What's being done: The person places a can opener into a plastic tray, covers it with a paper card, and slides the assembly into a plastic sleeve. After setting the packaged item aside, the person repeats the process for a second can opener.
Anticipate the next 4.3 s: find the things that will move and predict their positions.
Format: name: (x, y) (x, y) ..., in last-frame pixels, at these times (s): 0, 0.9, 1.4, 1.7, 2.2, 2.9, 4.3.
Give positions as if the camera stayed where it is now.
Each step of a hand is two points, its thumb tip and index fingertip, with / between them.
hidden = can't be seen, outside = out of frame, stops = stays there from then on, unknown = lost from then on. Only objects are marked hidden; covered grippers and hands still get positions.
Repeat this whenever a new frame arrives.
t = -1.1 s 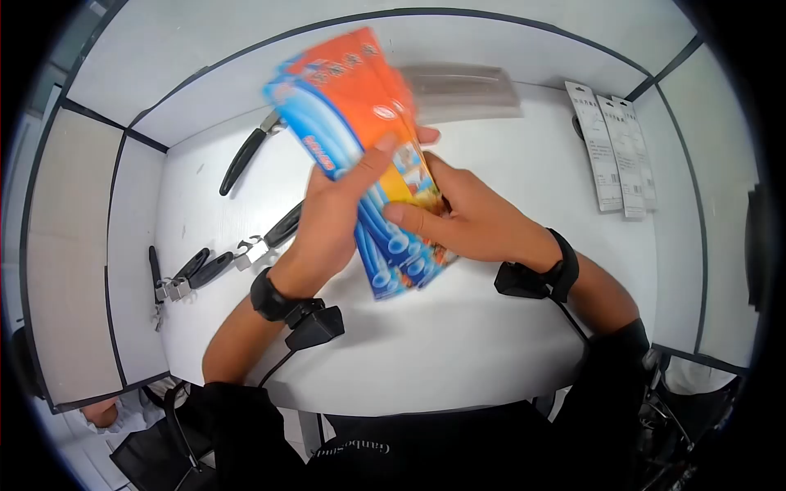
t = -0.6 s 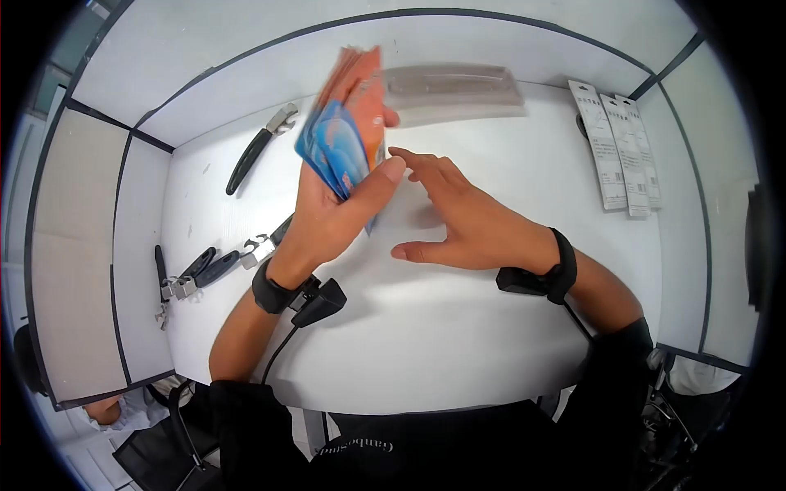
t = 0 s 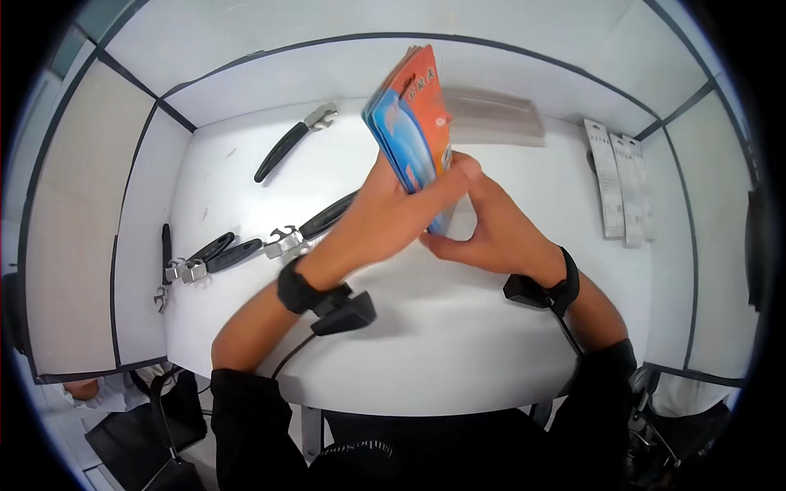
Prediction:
stack of orange and blue paper cards: (414, 129) (328, 135) (334, 140) stops
black-handled can opener: (293, 137) (248, 114) (260, 122) (248, 130) (238, 136) stops
black-handled can opener: (317, 225) (317, 225) (324, 233) (393, 246) (447, 260) (459, 263) (421, 208)
clear plastic tray: (489, 117) (489, 117) (489, 117) (489, 117) (489, 117) (477, 119) (432, 223)
left hand: (460, 159)/(442, 119) (242, 126)/(242, 123) (251, 131)/(249, 126) (240, 141)/(239, 133) (363, 154)/(363, 125) (453, 276)/(470, 252) (415, 222)/(424, 198)
right hand: (429, 235)/(436, 157) (369, 148)/(346, 105) (342, 247)/(338, 224) (409, 260)/(409, 239) (460, 231)/(468, 204) (504, 147)/(510, 105) (463, 251)/(445, 164)

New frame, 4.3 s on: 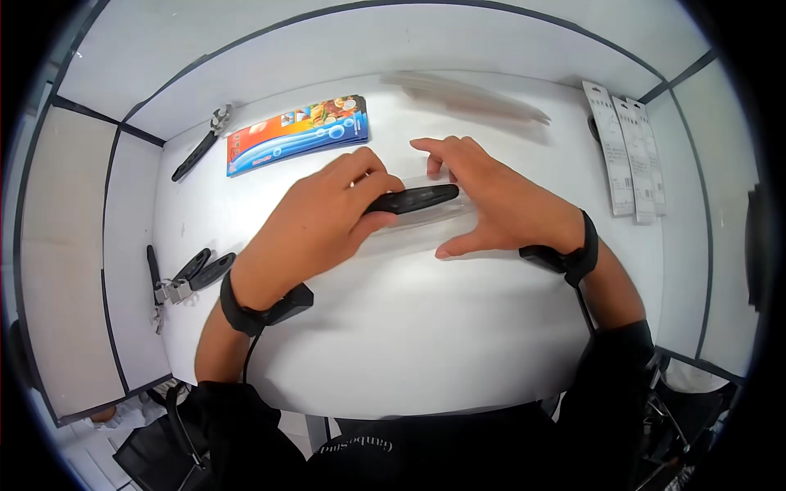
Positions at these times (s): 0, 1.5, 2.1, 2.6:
black-handled can opener: (395, 203) (469, 258) stops
clear plastic tray: (411, 216) (422, 238) (457, 258) (461, 258)
single orange and blue paper card: (297, 134) (326, 153) (326, 177) (326, 218)
left hand: (387, 222)/(395, 193) (320, 200)/(317, 137) (281, 190)/(291, 165) (311, 285)/(328, 185)
right hand: (448, 247)/(417, 149) (471, 271)/(455, 204) (498, 296)/(488, 228) (496, 292)/(489, 227)

